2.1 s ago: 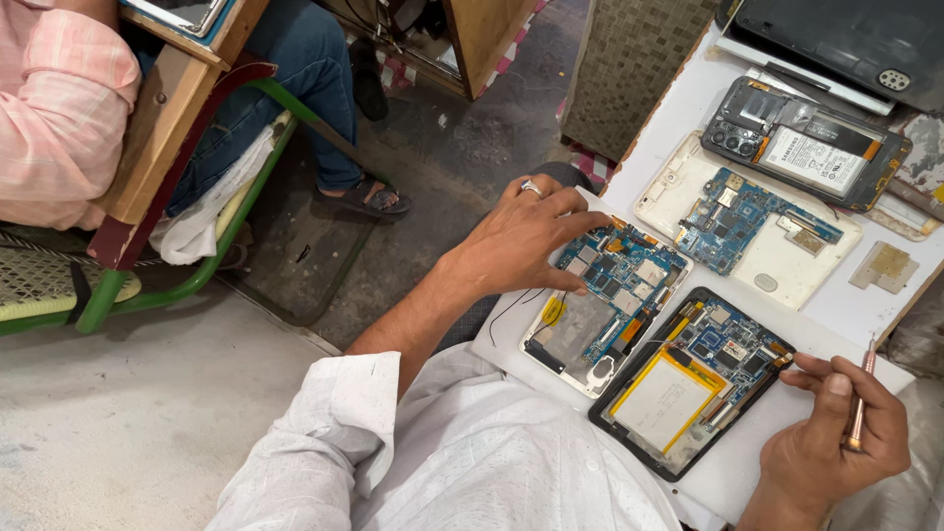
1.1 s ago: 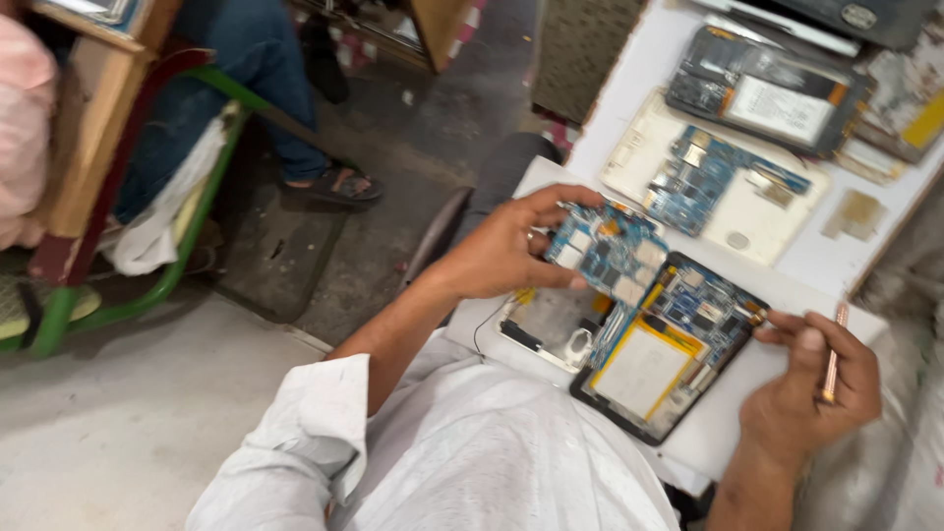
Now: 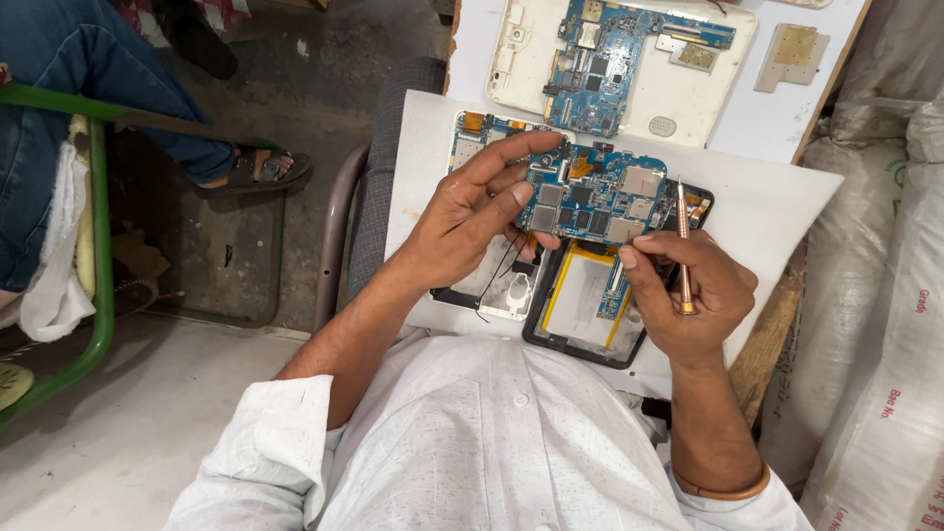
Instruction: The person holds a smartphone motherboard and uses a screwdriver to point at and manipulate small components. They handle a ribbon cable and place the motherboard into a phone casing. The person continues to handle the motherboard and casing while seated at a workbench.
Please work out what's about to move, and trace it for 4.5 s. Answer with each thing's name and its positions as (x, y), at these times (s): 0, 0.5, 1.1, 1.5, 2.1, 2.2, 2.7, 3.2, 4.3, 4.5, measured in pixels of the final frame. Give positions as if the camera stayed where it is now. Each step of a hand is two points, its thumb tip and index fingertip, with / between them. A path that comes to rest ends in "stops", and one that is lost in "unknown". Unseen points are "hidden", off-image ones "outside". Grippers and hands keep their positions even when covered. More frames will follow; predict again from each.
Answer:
left hand: (528, 190)/(553, 138) (515, 191)/(535, 110) (547, 207)/(543, 146) (546, 195)/(538, 146) (520, 180)/(545, 145) (520, 178)/(543, 145) (522, 183)/(546, 144) (522, 179)/(547, 150) (519, 171)/(548, 150) (518, 176)/(545, 158)

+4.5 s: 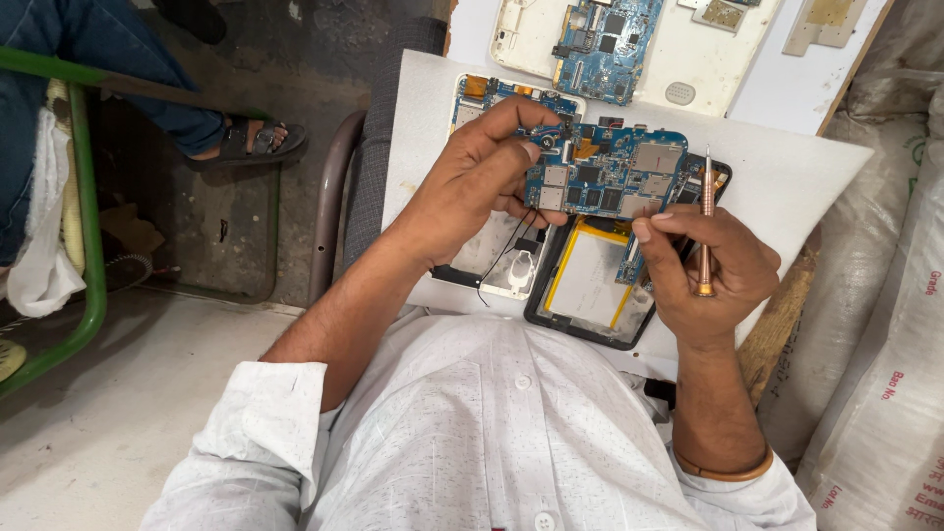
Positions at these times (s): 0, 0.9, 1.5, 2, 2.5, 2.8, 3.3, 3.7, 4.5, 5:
blue motherboard with silver shields: (608, 173) (609, 187) (611, 211) (622, 214) (600, 236) (591, 224) (597, 189) (606, 185) (591, 196) (590, 194)
copper precision screwdriver: (706, 224) (732, 216) (739, 214) (755, 217) (715, 253) (675, 273) (676, 226) (681, 217) (671, 215) (671, 213)
left hand: (527, 148)/(557, 129) (535, 147)/(571, 142) (551, 170)/(583, 167) (558, 190)/(586, 163) (546, 223)/(564, 188) (534, 209)/(547, 182) (542, 192)/(551, 147) (556, 193)/(566, 163) (549, 158)/(563, 182) (547, 153)/(562, 181)
right hand: (643, 221)/(662, 217) (675, 219)/(692, 210) (673, 221)/(705, 230) (695, 217)/(721, 230) (664, 251)/(683, 254) (628, 273)/(642, 276) (636, 230)/(653, 236) (634, 213)/(659, 223) (609, 219)/(637, 246) (612, 218)/(637, 246)

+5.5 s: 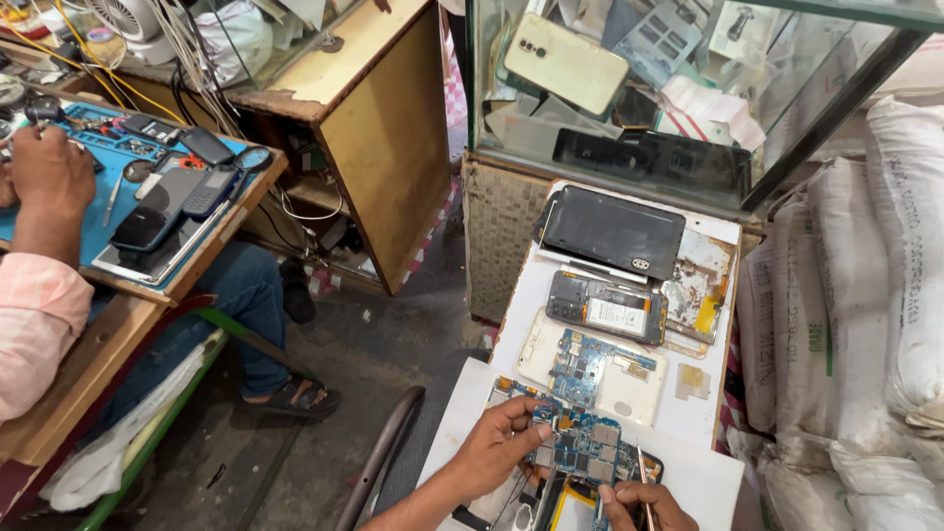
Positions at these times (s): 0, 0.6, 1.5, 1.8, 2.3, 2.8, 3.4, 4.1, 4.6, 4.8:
blue motherboard with silver shields: (577, 444) (581, 442) (578, 426) (576, 422) stops
copper precision screwdriver: (646, 490) (654, 495) (651, 478) (647, 472) stops
left hand: (544, 426)/(556, 414) (550, 425)/(558, 405) (532, 395)/(549, 387) (532, 392)/(548, 383) (536, 406)/(546, 379) (531, 397)/(544, 378) (531, 396)/(542, 385) (535, 400)/(538, 386) (540, 396)/(533, 386) (543, 401)/(536, 384)
right hand: (612, 488)/(623, 494) (617, 491)/(628, 494) (613, 476)/(627, 478) (610, 471)/(624, 475) stops

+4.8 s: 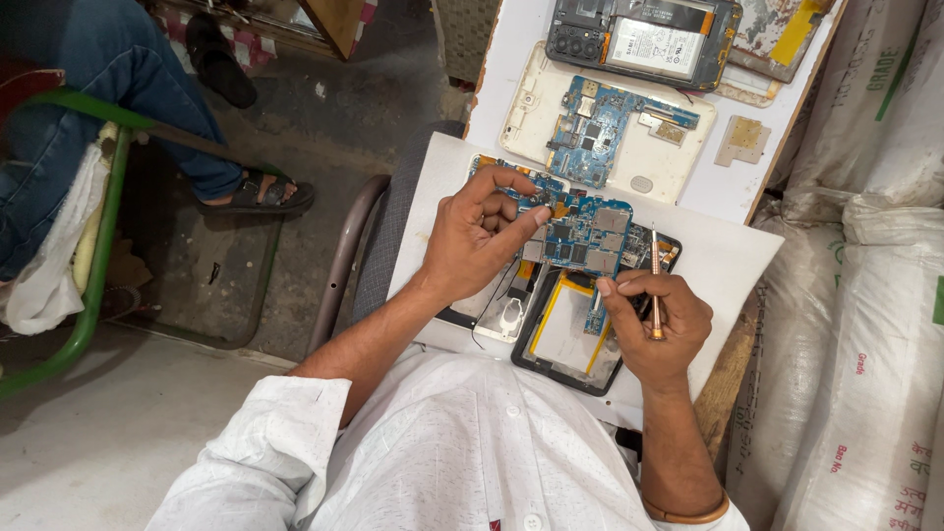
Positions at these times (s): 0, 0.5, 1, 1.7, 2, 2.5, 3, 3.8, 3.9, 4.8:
left hand: (539, 213)/(530, 192) (530, 224)/(540, 167) (523, 211)/(542, 187) (523, 209)/(541, 191) (522, 212)/(541, 191) (522, 205)/(545, 180) stops

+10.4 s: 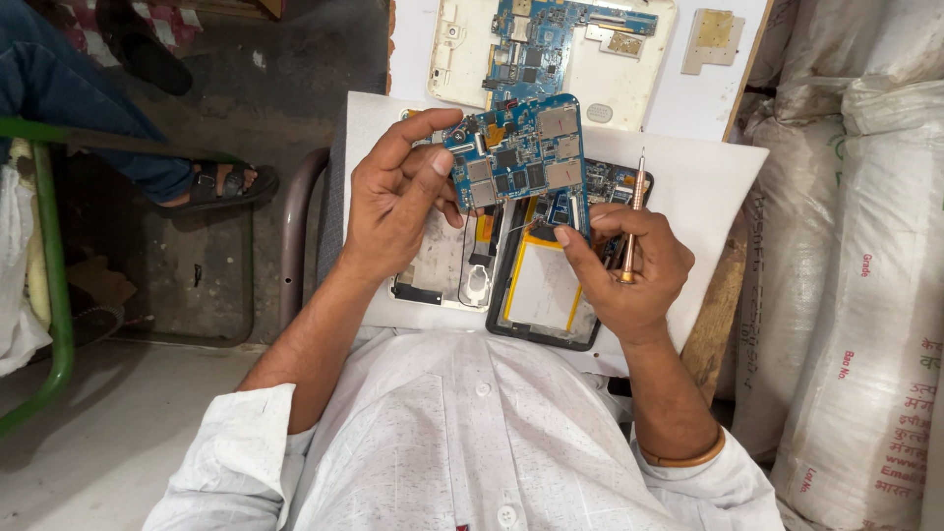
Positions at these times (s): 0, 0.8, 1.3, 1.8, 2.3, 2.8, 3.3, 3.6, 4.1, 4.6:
left hand: (444, 160)/(456, 118) (449, 163)/(463, 123) (447, 161)/(460, 119) (456, 165)/(468, 127) (451, 156)/(459, 114) (445, 146)/(451, 102) (452, 160)/(454, 108) (448, 155)/(449, 104) stops
right hand: (567, 231)/(603, 223) (582, 225)/(601, 216) (569, 229)/(601, 222) (575, 227)/(600, 228) (561, 238)/(598, 227) (547, 256)/(587, 230) (568, 233)/(595, 226) (580, 229)/(595, 227) stops

